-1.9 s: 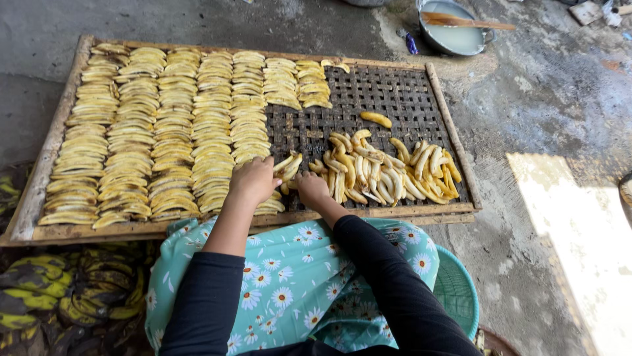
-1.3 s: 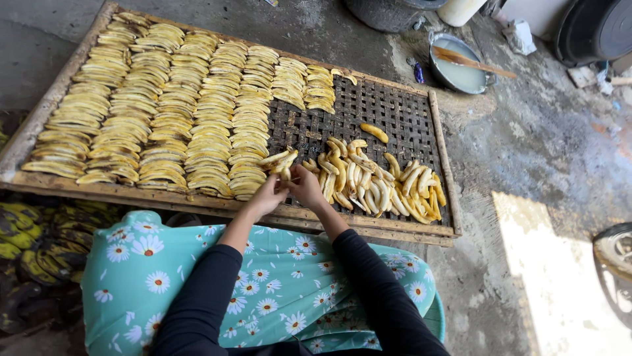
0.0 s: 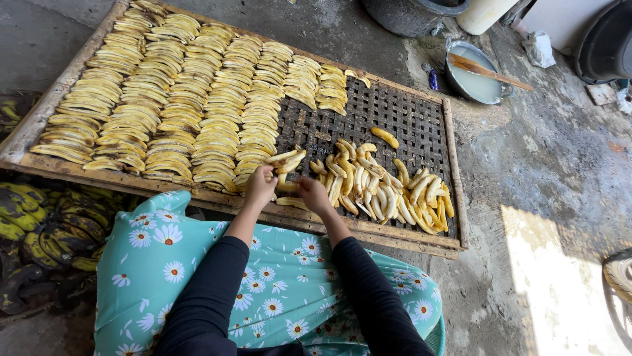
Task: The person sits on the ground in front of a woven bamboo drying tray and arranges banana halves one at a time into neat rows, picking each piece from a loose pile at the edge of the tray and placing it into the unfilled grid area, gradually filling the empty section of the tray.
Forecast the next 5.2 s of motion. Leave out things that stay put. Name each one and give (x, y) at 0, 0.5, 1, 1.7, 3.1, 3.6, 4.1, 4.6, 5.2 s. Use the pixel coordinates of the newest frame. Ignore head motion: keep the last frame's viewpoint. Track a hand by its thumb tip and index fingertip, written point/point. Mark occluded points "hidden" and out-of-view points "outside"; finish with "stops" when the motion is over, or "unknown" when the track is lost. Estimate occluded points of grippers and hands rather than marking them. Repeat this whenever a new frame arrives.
bunch of peeled banana halves: (287, 159) (280, 163) (292, 154) (346, 144) hidden hidden hidden hidden hidden
left hand: (280, 175)/(274, 164) (274, 179)/(269, 169) (275, 185)/(269, 171) (293, 161)/(288, 155) (299, 189)/(299, 172) (301, 164)/(298, 157) (277, 178)/(277, 180) (303, 179)/(297, 172) (329, 166)/(325, 163)
right hand: (297, 184)/(294, 181) (298, 168)/(287, 151) (297, 160)/(298, 152) (343, 148)/(348, 141) (328, 157)/(338, 148) (311, 167)/(317, 158) (294, 187)/(292, 183) (353, 169)/(365, 157) (368, 154)/(370, 149)

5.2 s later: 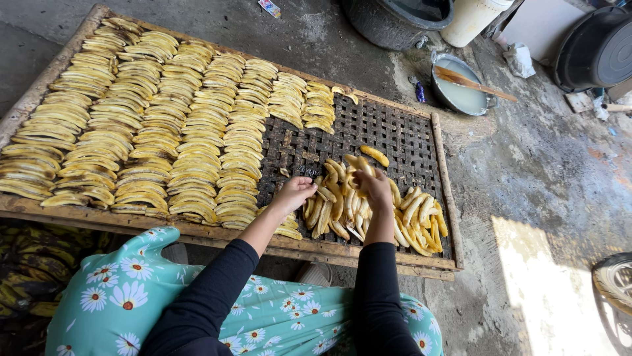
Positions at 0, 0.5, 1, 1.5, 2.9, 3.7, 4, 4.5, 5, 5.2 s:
yellow banana half: (363, 166) (277, 187) (271, 200) (283, 203) hidden hidden hidden hidden hidden hidden
pale banana half: hidden (259, 173) (237, 173) (262, 171) (284, 189) hidden hidden hidden hidden hidden
browned banana half: hidden hidden hidden hidden hidden hidden hidden hidden (302, 185) (286, 174)
left hand: (317, 186)/(313, 182) (278, 169)/(280, 173) (253, 162)/(244, 156) (269, 162)/(279, 181) (281, 173)/(284, 166) (307, 221)/(314, 203) (312, 230)/(317, 215) (311, 226)/(314, 220) (296, 178)/(302, 176) (285, 174)/(286, 162)
right hand: (358, 171)/(359, 166) (276, 190)/(277, 175) (271, 196)/(271, 194) (271, 186)/(269, 172) (308, 192)/(309, 186) (315, 236)/(312, 211) (324, 243)/(319, 226) (327, 240)/(326, 230) (309, 199)/(315, 183) (290, 186)/(289, 182)

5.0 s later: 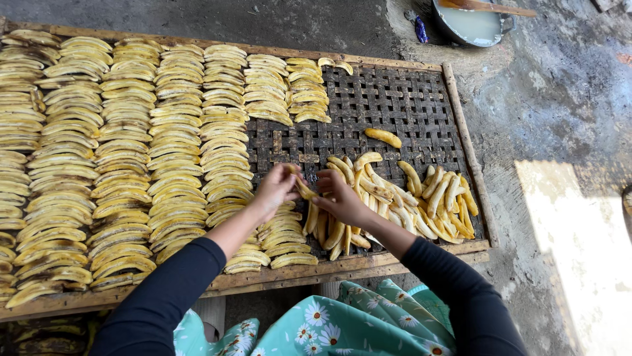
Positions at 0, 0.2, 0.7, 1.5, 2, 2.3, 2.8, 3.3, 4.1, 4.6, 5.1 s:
browned banana half: (303, 187) (283, 177) (276, 193) (280, 200) stops
yellow banana half: hidden hidden hidden hidden hidden hidden hidden (286, 177) (281, 187) (277, 192) (280, 193)
yellow banana half: hidden hidden hidden hidden hidden hidden hidden hidden (244, 179) (247, 179) (256, 163)
left hand: (296, 177)/(301, 172) (282, 175)/(280, 161) (280, 201)/(273, 184) (275, 198)/(265, 185) (204, 171)/(206, 167) (202, 175)/(201, 175) (195, 171)/(197, 173) (286, 174)/(287, 176) (249, 167)/(234, 152) (245, 191)/(241, 178) (260, 177)/(255, 151)
right hand: (315, 200)/(318, 178) (290, 188)/(288, 181) (283, 188)/(283, 184) (285, 187)/(283, 181) (301, 176)/(300, 168) (330, 183)/(330, 175) (316, 224)/(306, 214) (276, 194)/(287, 176) (295, 186)/(292, 184) (292, 188)/(288, 183) (266, 173)/(264, 161)

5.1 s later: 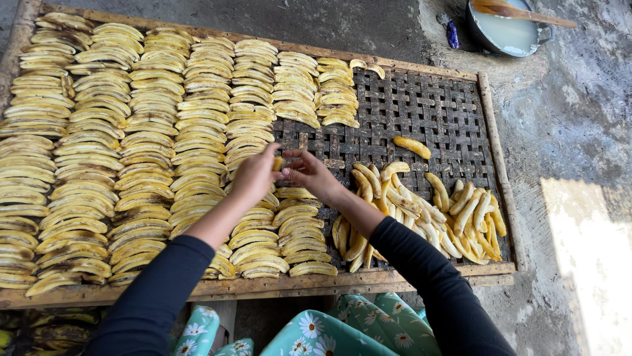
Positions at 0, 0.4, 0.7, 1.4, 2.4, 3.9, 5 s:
yellow banana half: (278, 163) (298, 183) (301, 187) (297, 189) (297, 189) (297, 189) hidden
yellow banana half: hidden hidden hidden hidden (314, 167) (293, 178) (293, 178)
yellow banana half: hidden hidden hidden hidden (305, 162) (288, 154) (292, 169)
left hand: (280, 176)/(276, 150) (291, 185)/(291, 170) (289, 187)/(290, 181) (313, 220)/(315, 211) (316, 178)/(310, 168) (290, 160)/(286, 145) (331, 203)/(332, 197)
right hand: (287, 173)/(284, 161) (308, 182)/(311, 178) (324, 202)/(319, 197) (332, 234)/(320, 229) (311, 174)/(312, 161) (299, 165)/(292, 144) (347, 211)/(349, 197)

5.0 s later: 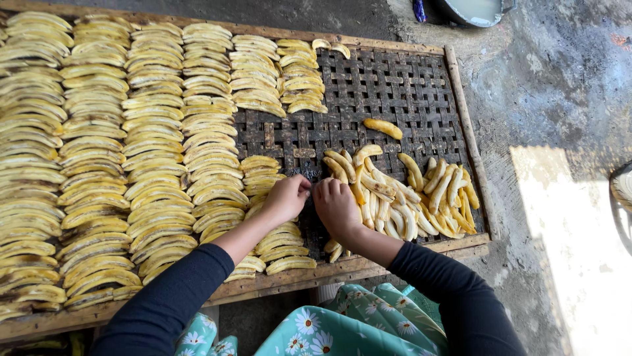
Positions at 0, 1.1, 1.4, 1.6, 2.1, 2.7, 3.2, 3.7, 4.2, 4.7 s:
yellow banana half: hidden (278, 132) (255, 149) (256, 148) (262, 148) stops
pale banana half: hidden (252, 148) (223, 112) (239, 116) (255, 130) (257, 138) stops
yellow banana half: hidden hidden hidden hidden hidden hidden hidden (323, 159) (297, 115) (260, 133)
pale banana half: hidden hidden hidden hidden hidden hidden hidden hidden (334, 163) (245, 165)
left hand: (308, 193)/(308, 187) (259, 134)/(264, 140) (232, 122)/(232, 109) (241, 126)/(240, 115) (250, 134)/(251, 128) (263, 137)/(259, 124) (301, 149)/(299, 141) (328, 173)/(316, 144) (339, 175)/(333, 163) (246, 166)/(249, 161)
right hand: (325, 200)/(325, 185) (288, 141)/(285, 134) (263, 148)/(260, 144) (265, 145)/(264, 142) (277, 134)/(277, 129) (328, 169)/(338, 149) (327, 157)/(331, 150) (331, 155)/(327, 152) (316, 105)/(310, 104) (274, 132)/(269, 124)

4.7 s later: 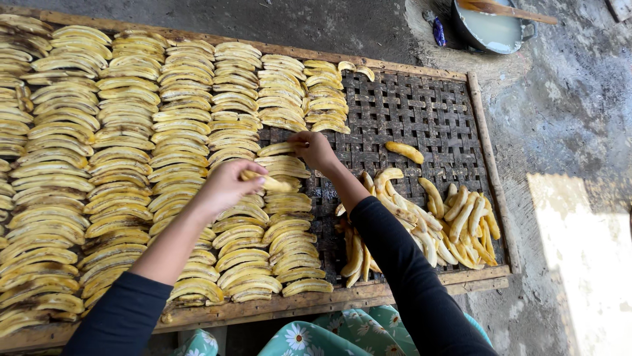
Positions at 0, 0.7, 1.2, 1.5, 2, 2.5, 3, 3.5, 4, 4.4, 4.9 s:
pale banana half: (267, 182) (262, 129) (259, 115) (284, 119) (290, 129) (280, 130) (280, 130) hidden hidden hidden hidden
peeled yellow banana: hidden hidden hidden hidden hidden hidden hidden (396, 141) (385, 160) (356, 173) (313, 171)
left hand: (265, 181)/(267, 176) (252, 125)/(256, 126) (260, 119)/(260, 108) (287, 124)/(276, 111) (272, 129)/(276, 129) (347, 201)/(342, 189) (359, 181)/(356, 174) (356, 157)/(350, 144) (392, 157)/(400, 157) (358, 175)/(349, 168) (307, 173)/(306, 168)
right hand: (292, 147)/(287, 139) (278, 124)/(275, 122) (293, 136)/(293, 133) (300, 127)/(296, 117) (306, 141)/(308, 136) (375, 177)/(374, 165) (380, 177)/(366, 166) (398, 143)/(404, 132) (404, 186)/(405, 169) (370, 198)/(370, 173) (328, 168)/(322, 163)

